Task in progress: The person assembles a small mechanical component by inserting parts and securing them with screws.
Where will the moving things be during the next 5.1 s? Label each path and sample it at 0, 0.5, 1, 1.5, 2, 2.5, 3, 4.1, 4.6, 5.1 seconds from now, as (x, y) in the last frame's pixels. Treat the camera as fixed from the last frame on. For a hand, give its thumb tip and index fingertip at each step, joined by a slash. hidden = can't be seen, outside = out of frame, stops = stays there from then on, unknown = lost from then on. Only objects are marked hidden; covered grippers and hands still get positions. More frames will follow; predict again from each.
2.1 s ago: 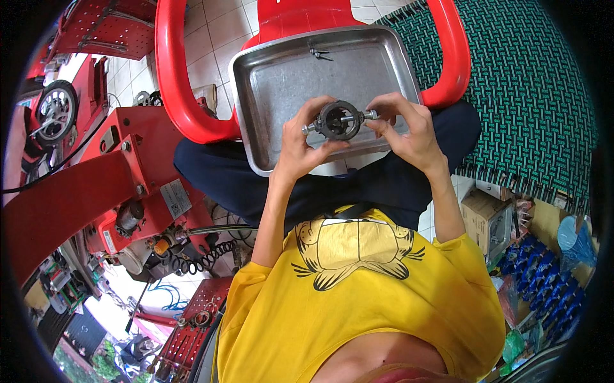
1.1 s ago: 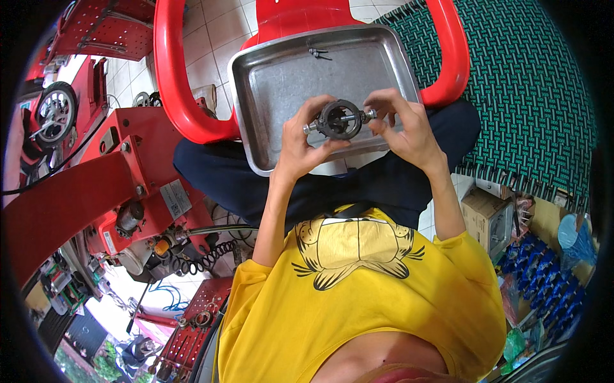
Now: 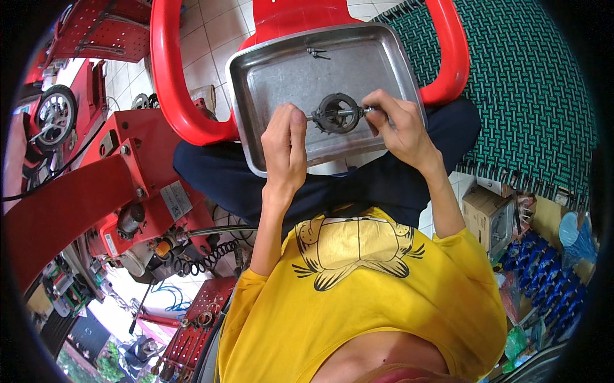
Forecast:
cylindrical metal assembly with sprocket and rod: (338, 114) (341, 116) (340, 116) (338, 116) (338, 119) (339, 121) (313, 107) (320, 105) (328, 111) (331, 107)
left hand: (296, 114)/(296, 125) (311, 128)/(306, 117) (310, 121)/(306, 116) (308, 126)/(306, 114) (306, 125)/(303, 124) (339, 139)/(319, 92) (326, 119)/(311, 88) (324, 124)/(307, 100) (332, 128)/(318, 100) (333, 125)/(319, 101)
right hand: (366, 109)/(366, 105) (367, 108)/(369, 108) (365, 113)/(372, 110) (365, 111)/(370, 112) (364, 115)/(370, 114) (364, 114)/(365, 113) (351, 110)/(347, 99) (367, 98)/(371, 93) (368, 102)/(372, 94) (370, 94)/(373, 85)

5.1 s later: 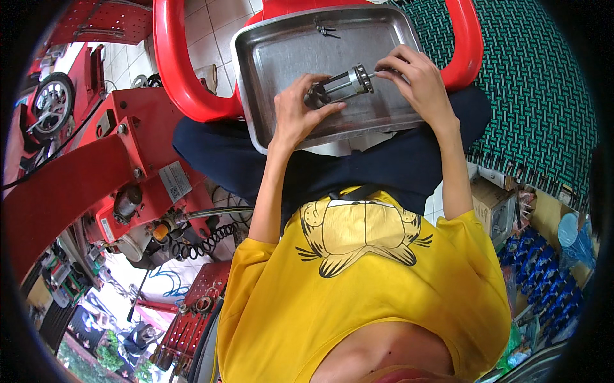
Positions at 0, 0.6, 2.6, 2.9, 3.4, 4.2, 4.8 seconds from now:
cylindrical metal assembly with sprocket and rod: (341, 86) (326, 91) (335, 92) stops
left hand: (342, 105)/(328, 79) (321, 109)/(308, 80) (318, 116)/(304, 85) stops
right hand: (382, 74)/(384, 66) (365, 94)/(366, 85) (361, 100)/(364, 91) (361, 99)/(364, 91) (361, 101)/(364, 93) (364, 99)/(366, 94) (363, 100)/(361, 97)

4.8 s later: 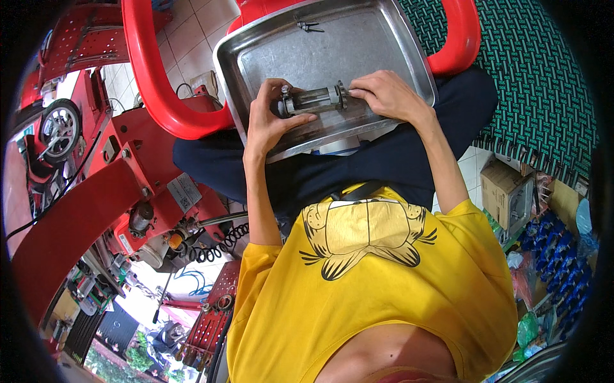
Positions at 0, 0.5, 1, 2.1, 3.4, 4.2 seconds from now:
cylindrical metal assembly with sprocket and rod: (314, 100) (309, 99) (303, 94) (287, 60) stops
left hand: (314, 117)/(290, 87) (314, 115)/(289, 85) (308, 103)/(283, 77) (286, 89)/(254, 74) (285, 87)/(268, 70) (295, 90)/(285, 72)
right hand: (358, 94)/(356, 90) (353, 94)/(351, 86) (354, 75)/(357, 67) (361, 73)/(370, 33) (368, 52)/(367, 44) (344, 101)/(337, 87)

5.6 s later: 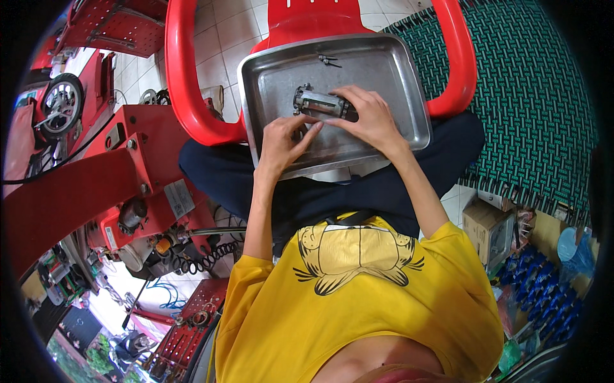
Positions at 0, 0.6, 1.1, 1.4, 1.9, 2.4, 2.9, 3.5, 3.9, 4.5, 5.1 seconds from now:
small screw piece with black prongs: (328, 60) (330, 58) (347, 79) (339, 103) (337, 105) (339, 108) (342, 107) hidden hidden hidden hidden
left hand: (321, 128)/(314, 120) (307, 112)/(302, 101) (310, 114)/(303, 103) (308, 115)/(302, 105) (307, 114)/(301, 105) (306, 114)/(300, 104) (307, 114)/(300, 104) (296, 119)/(289, 106) (244, 209)/(235, 213) (285, 260)/(282, 259) (265, 258)/(272, 252)
right hand: (333, 119)/(336, 92) (328, 66)/(336, 49) (341, 88)/(347, 76) (339, 109)/(340, 97) (341, 105)/(340, 103) (343, 98)/(339, 100) (350, 92)/(344, 95) (363, 110)/(363, 102) (364, 116)/(364, 107) (364, 115)/(363, 108) (368, 120)/(366, 114)

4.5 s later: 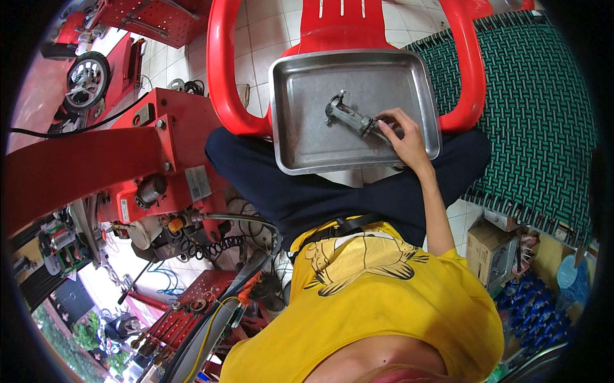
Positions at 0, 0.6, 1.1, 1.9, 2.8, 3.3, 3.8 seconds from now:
left hand: (291, 257)/(287, 257) (272, 252)/(279, 247) (262, 256)/(275, 247) (279, 217)/(294, 218) (304, 198)/(302, 207) (346, 245)/(328, 204) (331, 223)/(326, 207)
right hand: (382, 123)/(381, 117) (385, 128)/(383, 122) (329, 226)/(324, 211) (343, 242)/(344, 228) (358, 231)/(359, 222) (354, 231)/(359, 222) (345, 216)/(347, 202)

